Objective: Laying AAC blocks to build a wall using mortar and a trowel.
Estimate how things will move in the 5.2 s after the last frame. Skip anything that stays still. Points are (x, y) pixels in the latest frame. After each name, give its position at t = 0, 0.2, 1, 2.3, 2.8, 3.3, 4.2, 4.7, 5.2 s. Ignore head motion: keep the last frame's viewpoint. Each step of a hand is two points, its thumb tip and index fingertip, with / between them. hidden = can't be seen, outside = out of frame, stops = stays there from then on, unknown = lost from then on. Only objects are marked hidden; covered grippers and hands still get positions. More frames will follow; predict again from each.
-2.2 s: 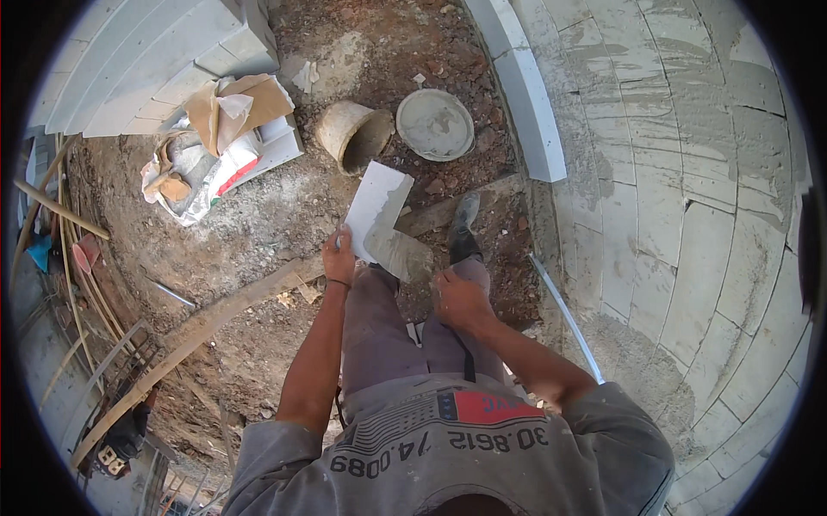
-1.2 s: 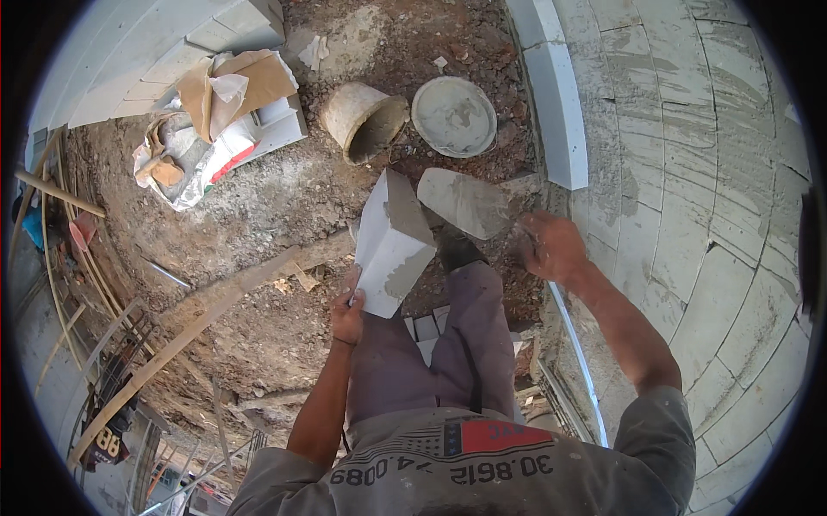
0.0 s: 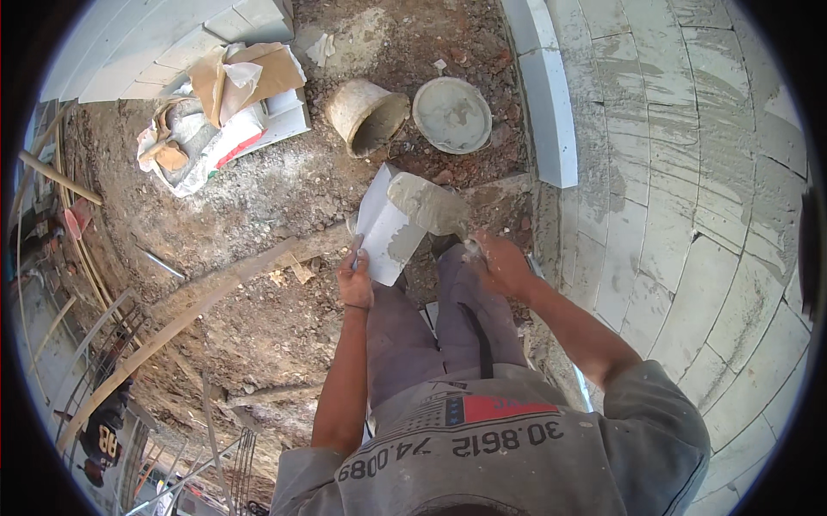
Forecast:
white AAC block: (389, 230) (389, 218) (391, 199) (393, 214) (390, 216) (386, 214) (393, 193) (376, 197) (396, 199)
trowel with wooden handle: (435, 212) (429, 215) (351, 227) (479, 127) (449, 122) (451, 137) (430, 217) (416, 228) (436, 221)
left hand: (363, 249)/(363, 237) (357, 234)/(358, 223) (381, 250)/(358, 230) (391, 273)/(358, 251) (386, 286)/(349, 271) (381, 275)/(349, 264) (393, 234)/(368, 213) (370, 232)/(359, 217) (365, 214)/(382, 212)
right hand: (474, 258)/(472, 237) (456, 264)/(461, 242) (409, 263)/(403, 242) (500, 148)/(504, 139) (477, 143)/(476, 132) (475, 149)/(477, 144) (478, 254)/(473, 234) (452, 257)/(455, 255) (472, 254)/(468, 245)

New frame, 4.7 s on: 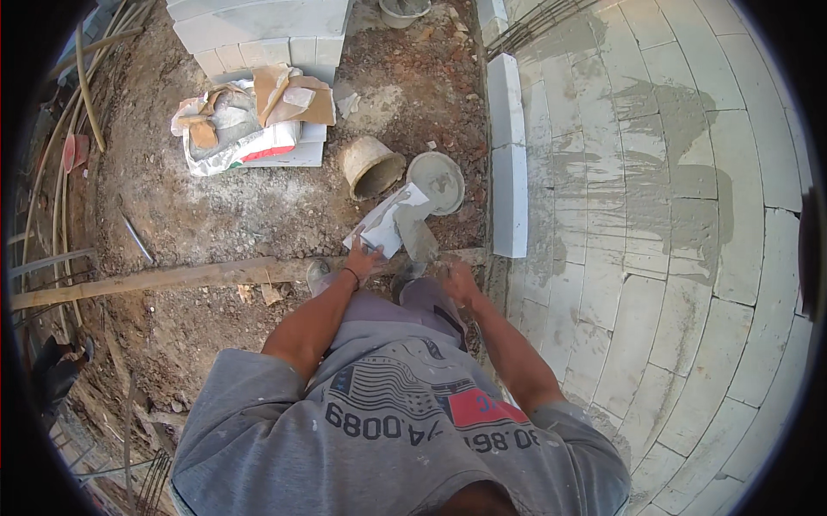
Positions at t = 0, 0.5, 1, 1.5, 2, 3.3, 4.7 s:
white AAC block: (388, 219) (400, 227) (398, 227) (401, 225) (400, 230) (393, 238) (397, 246)
trowel with wooden handle: (419, 241) (433, 243) (423, 264) (420, 255) (447, 201) (436, 233) (419, 286)
left hand: (376, 243)/(366, 234) (375, 229)/(384, 237) (374, 230)/(382, 240) (375, 231)/(385, 240) (373, 233)/(381, 235) (364, 243)/(372, 241) (363, 255)/(368, 250)
right hand: (441, 269)/(442, 269) (455, 272)/(452, 266) (452, 297)/(452, 288) (455, 284)/(452, 272) (466, 237)/(469, 228) (461, 269)/(459, 264) (449, 326)/(448, 306)

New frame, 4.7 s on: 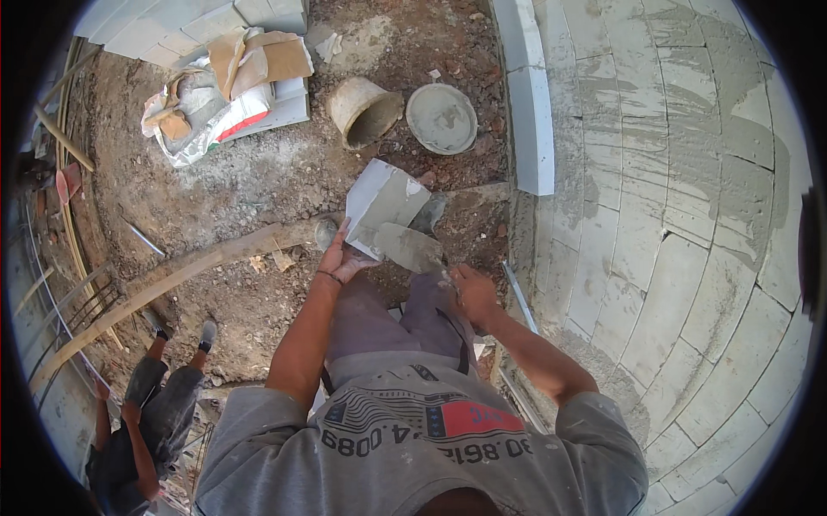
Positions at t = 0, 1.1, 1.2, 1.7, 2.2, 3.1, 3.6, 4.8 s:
white AAC block: (385, 206) (372, 209) (383, 200) (383, 202) (375, 194) (383, 193) (386, 191) (363, 223)
trowel with wooden handle: (415, 252) (415, 206) (402, 227) (417, 201) (450, 217) (382, 248) (384, 256) (422, 183)
left hand: (346, 227)/(354, 217) (338, 229)/(347, 219) (344, 225)/(353, 215) (347, 218)/(355, 208) (340, 211)/(353, 205) (344, 216)/(354, 205) (335, 217)/(352, 204) (315, 264)/(338, 263)
right hand: (455, 294)/(451, 272) (449, 250)/(449, 236) (438, 259)/(436, 247) (431, 237)/(435, 226) (467, 259)/(464, 248) (421, 280)/(418, 259) (417, 294)/(414, 275) (444, 201)/(442, 208)

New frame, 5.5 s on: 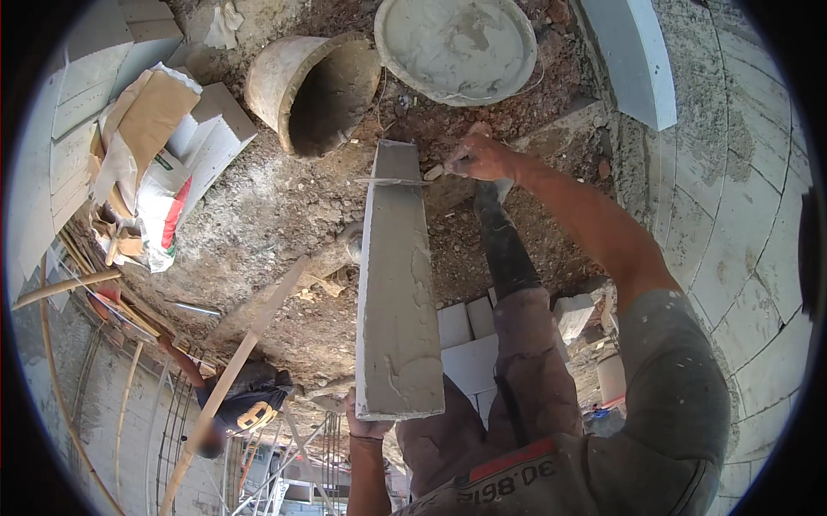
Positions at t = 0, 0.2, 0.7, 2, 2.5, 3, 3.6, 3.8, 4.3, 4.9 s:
white AAC block: (397, 284) (400, 280) (400, 277) (403, 281) (405, 286) (398, 294) (400, 269) (401, 266) (394, 286) (386, 279)
trowel with wooden handle: (403, 182) (426, 225) (449, 363) (445, 151) (421, 208) (470, 323) (390, 414) (414, 394) (498, 257) (403, 391)
left hand: (352, 389)/(375, 372) (351, 385)/(377, 369) (348, 383)/(376, 363) (355, 392)/(374, 374) (350, 377)/(381, 357) (342, 331)/(393, 314) (343, 306)/(383, 291) (343, 312)/(395, 295) (333, 322)/(386, 307) (329, 315)/(383, 294)
right hand: (454, 165)/(455, 157) (481, 206)/(477, 206) (523, 348)/(517, 335) (489, 167)/(493, 154) (476, 205)/(474, 187) (577, 365)/(577, 342) (462, 440)/(455, 435) (493, 426)/(490, 427) (616, 305)/(611, 276) (479, 423)/(470, 420)

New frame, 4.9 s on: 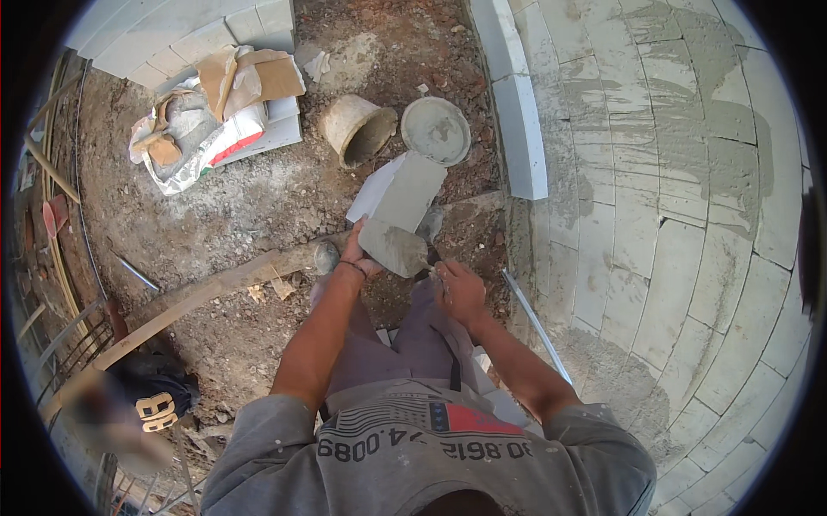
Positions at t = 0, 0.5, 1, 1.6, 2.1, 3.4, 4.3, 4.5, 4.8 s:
white AAC block: (401, 196) (404, 201) (389, 197) (384, 205) (377, 207) (406, 198) (390, 228) (384, 230) (372, 230)
trowel with wooden handle: (399, 250) (435, 291) (417, 223) (441, 219) (414, 249) (372, 256) (439, 190) (429, 210) (466, 224)
left hand: (362, 212)/(389, 214) (366, 214)/(392, 228) (348, 213)/(378, 226) (351, 217)/(378, 227) (341, 215)/(374, 227) (371, 217)/(397, 227) (354, 241)/(381, 248) (344, 256)/(371, 258) (328, 257)/(359, 254)
right hand: (439, 284)/(438, 268) (459, 330)/(460, 321) (425, 261)/(429, 249) (440, 252)/(435, 260) (434, 271)/(431, 278) (400, 310)/(410, 297) (465, 208)/(466, 204) (453, 232)/(450, 223) (484, 248)/(481, 243)

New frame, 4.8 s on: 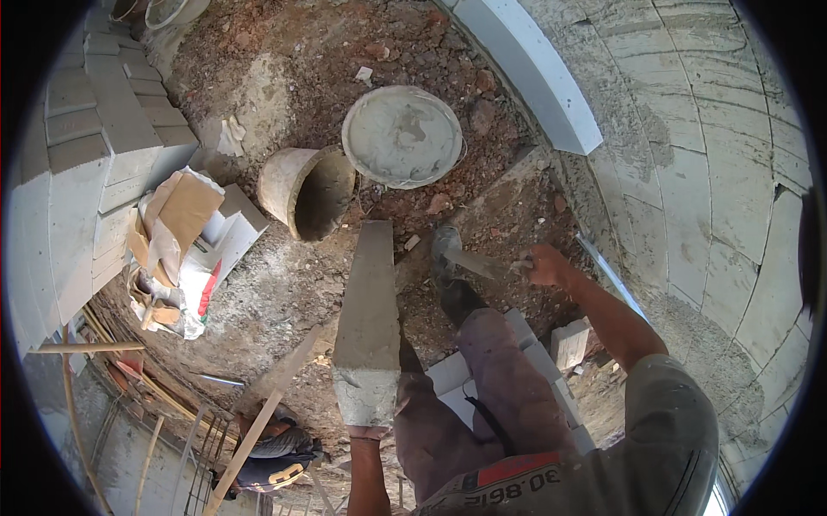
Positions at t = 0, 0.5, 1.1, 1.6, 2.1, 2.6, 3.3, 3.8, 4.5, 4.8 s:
white AAC block: (368, 322) (362, 317) (358, 321) (332, 292) (355, 258) (595, 306) (654, 271) (651, 227) (629, 208) (623, 208)
trowel with wooden handle: (483, 266) (383, 169) (378, 160) (378, 160) (378, 160) (378, 160) (378, 160) (378, 160) hidden hidden
left hand: (332, 386)/(365, 363) (333, 386)/(369, 363) (359, 365)/(380, 350) (329, 349)/(355, 339) (362, 292)/(373, 289) (591, 318)/(605, 314) (619, 289)/(606, 288) (638, 254)/(619, 255) (626, 241)/(624, 243) (621, 235)/(620, 246)
right hand: (524, 271)/(519, 264) (366, 151)/(369, 162) (432, 331)/(439, 317) (343, 327)/(383, 302) (363, 303)/(403, 292) (585, 345)/(612, 310) (673, 328)/(690, 298) (665, 287)/(681, 257) (641, 260)/(656, 235) (635, 257)/(649, 231)

